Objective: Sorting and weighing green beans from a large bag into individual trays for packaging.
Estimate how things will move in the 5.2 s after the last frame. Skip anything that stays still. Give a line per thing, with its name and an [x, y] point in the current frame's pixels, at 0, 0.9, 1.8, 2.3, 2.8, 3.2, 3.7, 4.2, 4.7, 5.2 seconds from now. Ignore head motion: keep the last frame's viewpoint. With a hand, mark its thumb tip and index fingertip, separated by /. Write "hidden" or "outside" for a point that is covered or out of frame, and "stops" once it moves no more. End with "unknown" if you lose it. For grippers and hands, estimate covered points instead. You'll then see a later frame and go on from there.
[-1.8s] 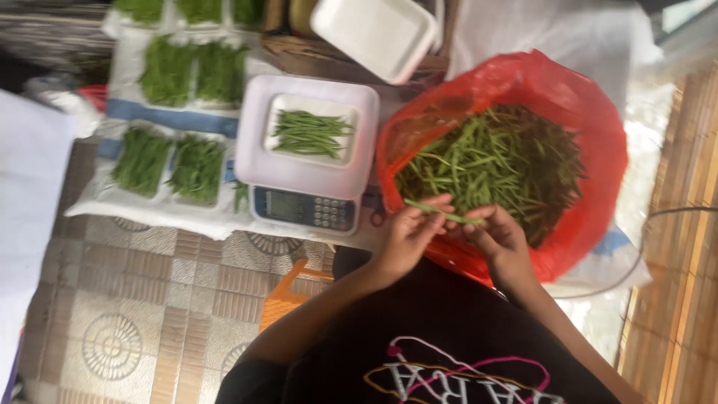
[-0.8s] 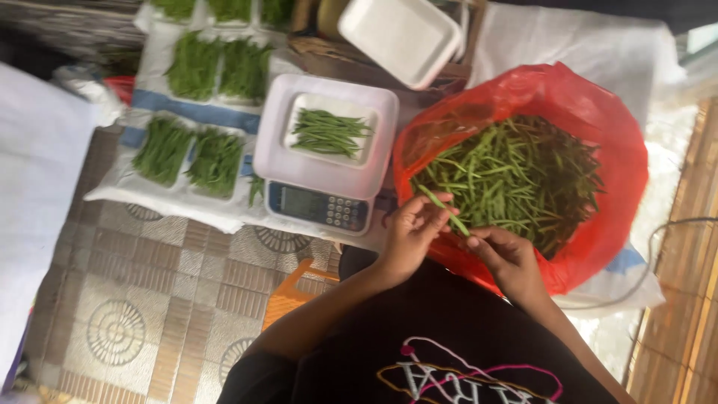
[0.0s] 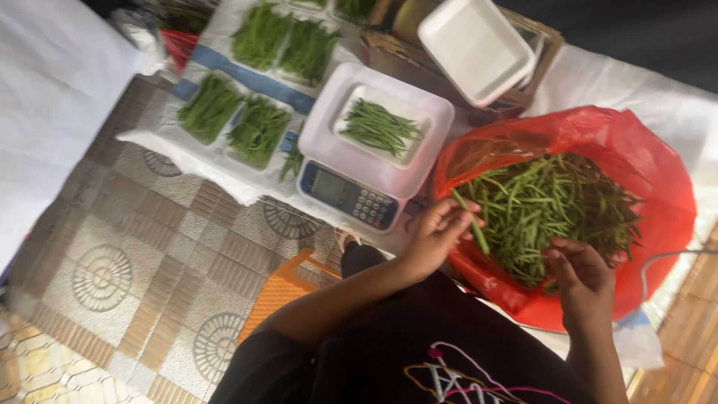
green bean: [471, 221] [443, 237] [495, 233] [498, 247] [497, 240] [501, 229] [491, 229] [498, 231] [518, 239] [448, 199]
green bean: hidden hidden hidden hidden hidden hidden hidden [624, 239] [607, 245] [503, 213]
left hand: [469, 217]/[474, 209] [439, 224]/[443, 222] [499, 229]/[504, 226] [522, 240]/[518, 233] [518, 228]/[514, 218] [519, 225]/[511, 213] [497, 212]/[493, 205] [503, 218]/[499, 212] [530, 233]/[530, 219] [451, 193]/[447, 176]
right hand: [554, 251]/[553, 242] [538, 249]/[545, 252] [576, 260]/[578, 253] [533, 239]/[536, 227] [623, 236]/[629, 226] [494, 250]/[499, 243] [570, 238]/[576, 237] [617, 261]/[627, 259] [583, 261]/[589, 259] [501, 233]/[498, 228]

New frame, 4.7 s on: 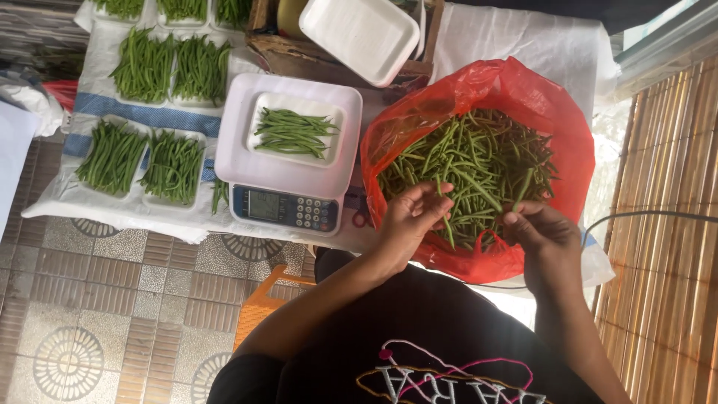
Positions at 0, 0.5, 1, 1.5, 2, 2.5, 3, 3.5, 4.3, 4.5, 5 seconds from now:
green bean: [443, 211] [368, 192] [211, 178] hidden hidden hidden hidden hidden hidden hidden hidden
green bean: [522, 193] [425, 189] [307, 127] hidden hidden hidden hidden hidden hidden hidden hidden
small bunch of green beans: hidden hidden hidden hidden hidden hidden hidden [520, 150] [434, 182] [418, 197] [398, 205]
left hand: [451, 203]/[450, 188] [368, 185]/[363, 169] [217, 187]/[208, 183] [207, 179]/[204, 169] [259, 142]/[255, 133] [346, 178]/[349, 172] [359, 189]/[362, 185] [390, 193]/[395, 187] [430, 178]/[438, 179] [417, 185]/[423, 176] [393, 191]/[399, 183]
right hand: [506, 214]/[510, 211] [428, 209]/[425, 204] [323, 135]/[323, 132] [324, 129]/[319, 115] [501, 213]/[500, 205] [464, 211]/[477, 206] [464, 210]/[479, 206] [509, 178]/[509, 182] [439, 212]/[439, 205] [419, 221]/[419, 214] [496, 178]/[492, 175]

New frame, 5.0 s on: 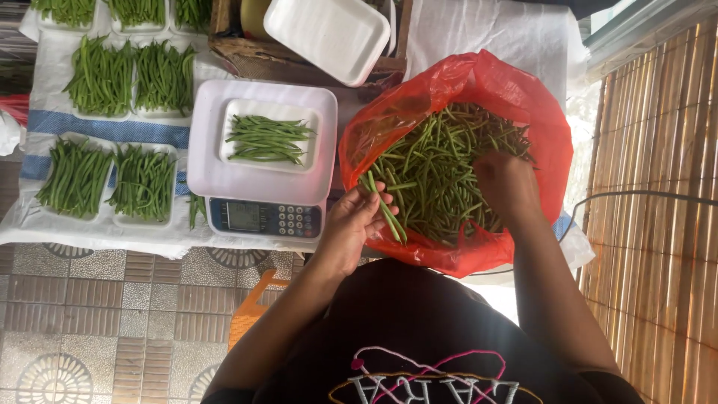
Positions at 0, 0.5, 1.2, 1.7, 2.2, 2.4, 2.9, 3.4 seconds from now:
small bunch of green beans: [384, 208] [392, 212] [390, 204] [286, 192] [270, 136] [267, 137] hidden hidden
curved green bean: hidden [484, 161] [388, 192] [283, 190] [270, 136] [267, 137] hidden hidden
left hand: [378, 194]/[384, 184] [390, 199]/[395, 189] [393, 197]/[396, 192] [288, 190]/[295, 180] [215, 203]/[219, 194] [205, 211]/[208, 203] [232, 201]/[233, 193] [307, 183]/[306, 176]
right hand: [480, 171]/[475, 168] [494, 187]/[494, 184] [405, 214]/[406, 209] [292, 214]/[287, 220] [275, 130]/[278, 124] [279, 141]/[281, 129] [387, 147]/[385, 138] [480, 201]/[481, 197]

